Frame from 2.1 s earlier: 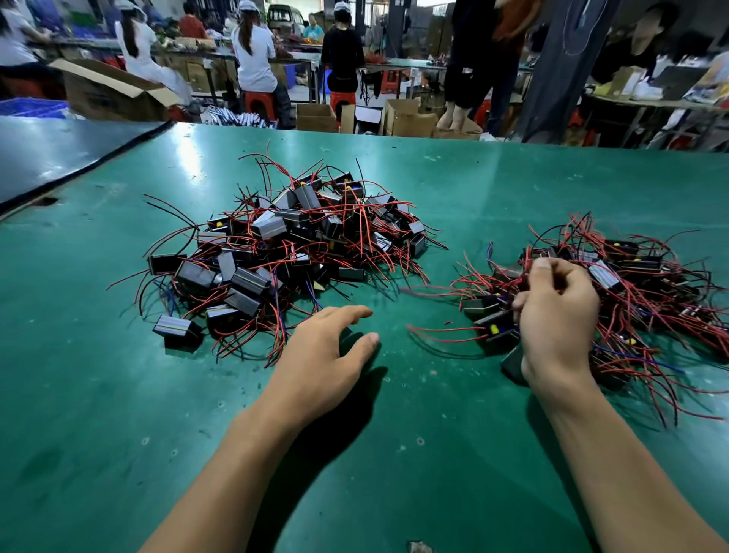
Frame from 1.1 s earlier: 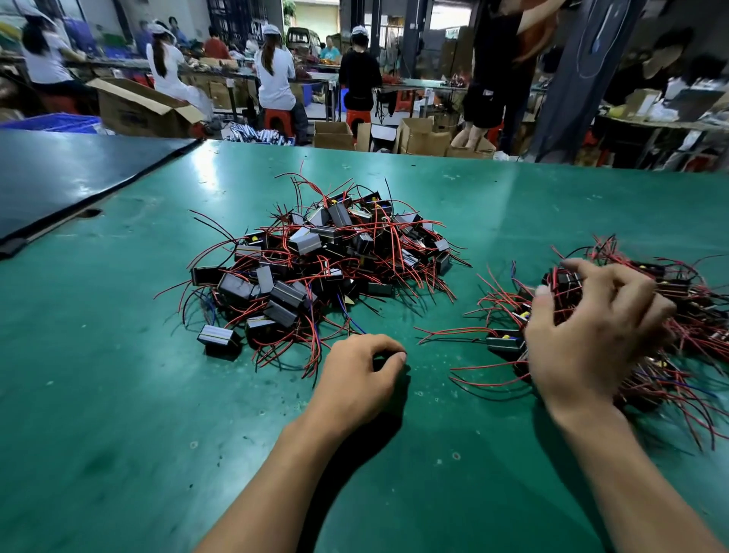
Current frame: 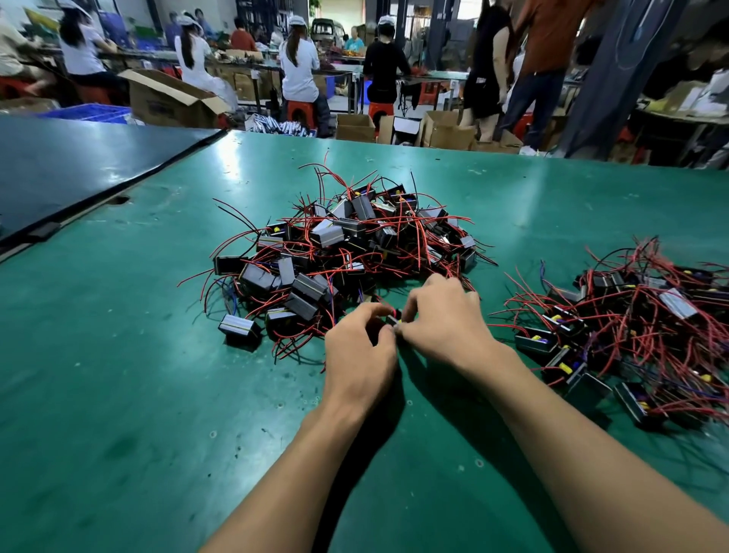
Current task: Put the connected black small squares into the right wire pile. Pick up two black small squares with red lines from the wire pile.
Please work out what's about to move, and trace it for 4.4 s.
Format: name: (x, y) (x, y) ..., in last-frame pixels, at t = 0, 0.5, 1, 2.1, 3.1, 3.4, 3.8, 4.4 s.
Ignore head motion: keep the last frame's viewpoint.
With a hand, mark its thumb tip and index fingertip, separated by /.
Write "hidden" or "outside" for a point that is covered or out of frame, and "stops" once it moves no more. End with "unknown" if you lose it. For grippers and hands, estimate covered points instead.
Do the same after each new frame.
small black square with red wires: (390, 320) (409, 358) (407, 335) (433, 383) (410, 363) (423, 365) (419, 369) (405, 356)
small black square with red wires: (467, 260) (469, 265) (471, 271) (532, 172) (469, 355) (454, 365) stops
left hand: (386, 323)/(393, 307) (425, 348)/(429, 325) (429, 315)/(432, 310) (454, 402)/(459, 365) (454, 370)/(436, 338) (456, 377)/(441, 329) (452, 372)/(441, 339) (428, 352)/(428, 347)
right hand: (394, 318)/(402, 319) (452, 300)/(438, 306) (489, 287)/(480, 267) (516, 160)/(519, 160) (462, 371)/(463, 331) (490, 341)/(469, 303) (519, 336)/(505, 310) (521, 341)/(513, 313)

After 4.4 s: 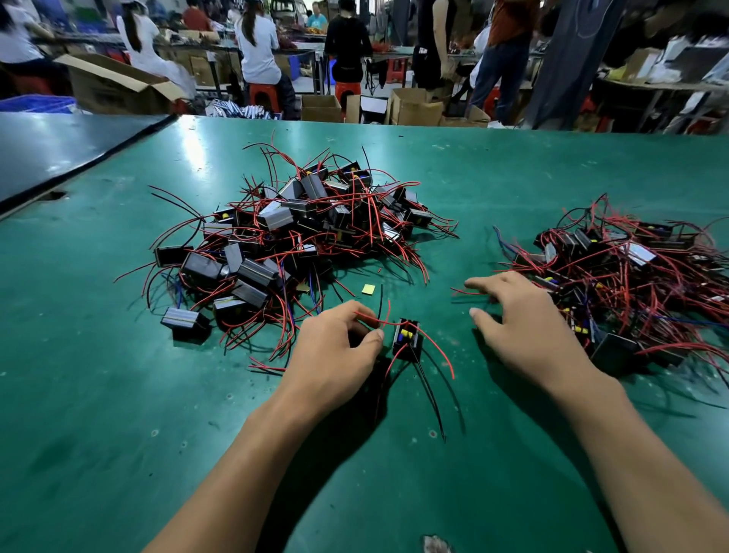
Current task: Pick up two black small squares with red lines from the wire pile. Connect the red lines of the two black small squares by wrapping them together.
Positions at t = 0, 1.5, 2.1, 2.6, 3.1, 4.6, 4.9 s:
small black square with red wires: (359, 335) (375, 344) (375, 344) (376, 344) (376, 344) (355, 367) (360, 375)
small black square with red wires: (407, 340) (416, 355) (415, 356) (416, 356) (416, 354) (440, 346) (460, 339)
left hand: (380, 329)/(380, 324) (409, 360)/(396, 331) (406, 359)/(395, 332) (409, 358)/(396, 330) (408, 356)/(396, 330) (373, 327)/(376, 319) (368, 343)/(379, 334)
right hand: (475, 311)/(467, 284) (426, 320)/(433, 323) (411, 320)/(429, 322) (430, 313)/(457, 339) (425, 318)/(411, 323) (429, 359)/(426, 352) (419, 346)/(415, 336)

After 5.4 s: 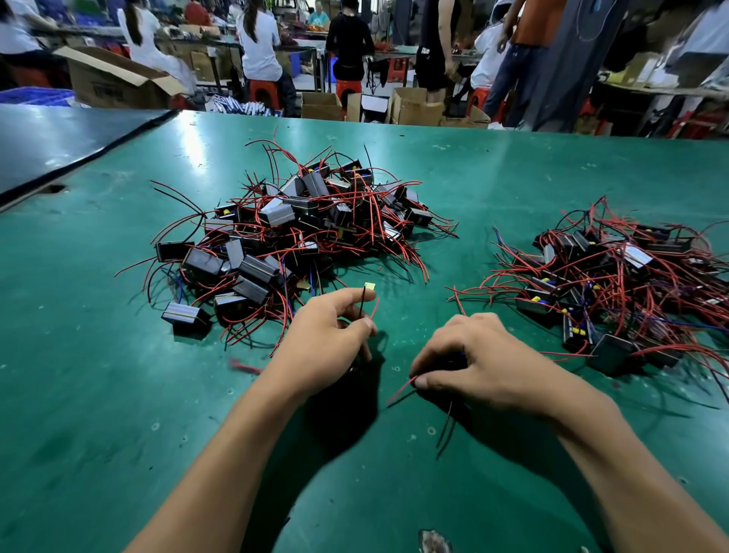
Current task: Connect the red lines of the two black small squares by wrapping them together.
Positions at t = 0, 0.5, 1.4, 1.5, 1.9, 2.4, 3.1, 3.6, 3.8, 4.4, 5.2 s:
small black square with red wires: (357, 363) (341, 361) (354, 372) (355, 372) hidden hidden hidden hidden hidden hidden hidden
small black square with red wires: (451, 364) (455, 344) (448, 365) (449, 364) hidden hidden (458, 393) (469, 393) (470, 390) (470, 390) (473, 399)
left hand: (365, 320)/(380, 298) (363, 297)/(370, 287) (386, 310)/(396, 305) (389, 308)/(398, 304) (396, 303)/(395, 303) (397, 302)/(392, 306) (400, 318)/(401, 320) (406, 324)/(406, 325) (407, 323)/(407, 321) (405, 323)/(403, 320) (403, 329)/(405, 325)
right hand: (414, 380)/(411, 379) (414, 337)/(421, 346) (420, 313)/(410, 307) (420, 313)/(411, 307) (417, 316)/(408, 311) (413, 321)/(406, 317) (401, 310)/(403, 313) (405, 305)/(411, 330) (412, 315)/(416, 312) (411, 318)/(404, 309) (410, 321)/(416, 342)

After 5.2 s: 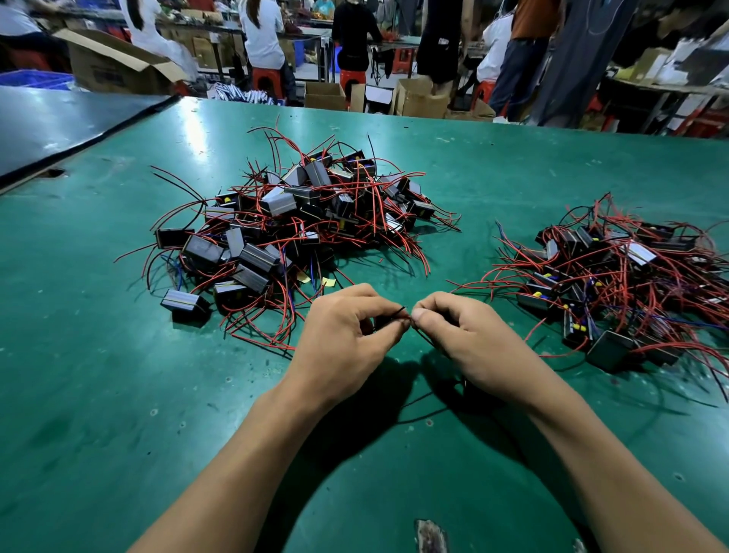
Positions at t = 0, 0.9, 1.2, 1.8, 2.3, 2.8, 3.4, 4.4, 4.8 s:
left hand: (405, 320)/(407, 316) (404, 319)/(406, 317) (406, 317)/(404, 318) (407, 321)/(406, 319) (393, 306)/(392, 299) (391, 302)/(393, 297) (397, 308)/(400, 306) (400, 319)/(401, 301) (400, 316)/(405, 306)
right hand: (411, 313)/(417, 333) (408, 311)/(417, 325) (415, 312)/(416, 297) (412, 313)/(419, 323) (405, 366)/(412, 352) (410, 329)/(412, 333) (413, 317)/(424, 318) (416, 319)/(410, 313) (416, 315)/(411, 315)

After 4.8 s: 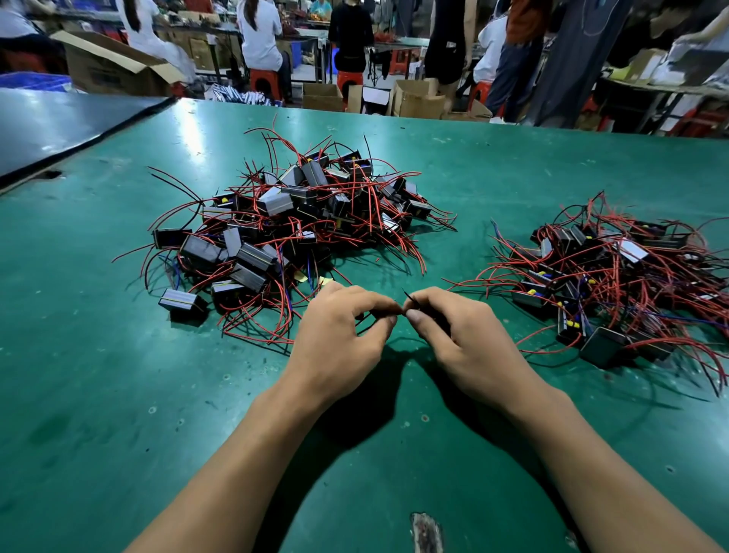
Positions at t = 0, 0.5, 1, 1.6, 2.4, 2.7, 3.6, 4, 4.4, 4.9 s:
left hand: (394, 314)/(399, 304) (389, 298)/(391, 294) (397, 306)/(398, 298) (395, 307)/(398, 300) (393, 308)/(395, 304) (388, 307)/(393, 298) (390, 302)/(397, 297) stops
right hand: (410, 313)/(406, 313) (413, 307)/(409, 316) (408, 313)/(401, 328) (401, 310)/(401, 302) (401, 310)/(401, 305) (410, 308)/(407, 303) (409, 311)/(400, 310) (411, 309)/(400, 307) (410, 311)/(400, 309) (394, 300)/(405, 307)

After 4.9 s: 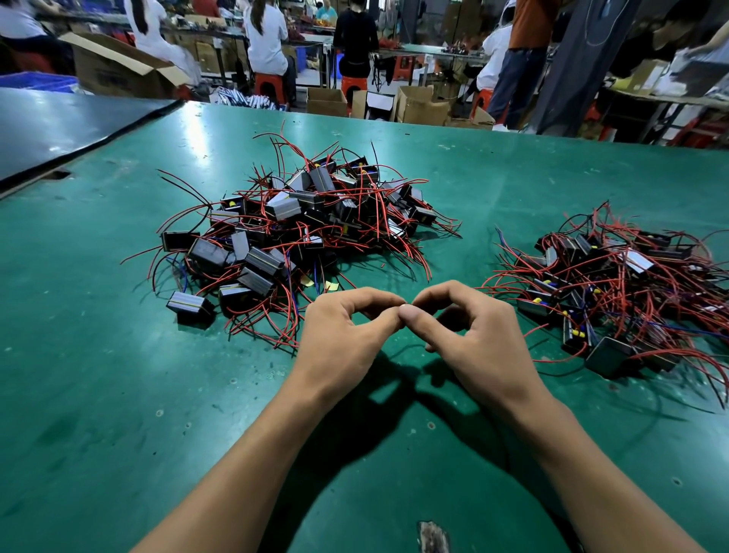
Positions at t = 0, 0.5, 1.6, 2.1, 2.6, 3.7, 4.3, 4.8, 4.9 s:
left hand: (400, 310)/(407, 309) (409, 308)/(411, 306) (408, 320)/(409, 320) (416, 320)/(416, 317) stops
right hand: (402, 307)/(413, 314) (410, 307)/(413, 317) (429, 326)/(419, 317) (413, 302)/(420, 329) (419, 310)/(420, 328) (424, 314)/(423, 314) (420, 300)/(427, 333) (418, 315)/(423, 322) (421, 315)/(423, 318)

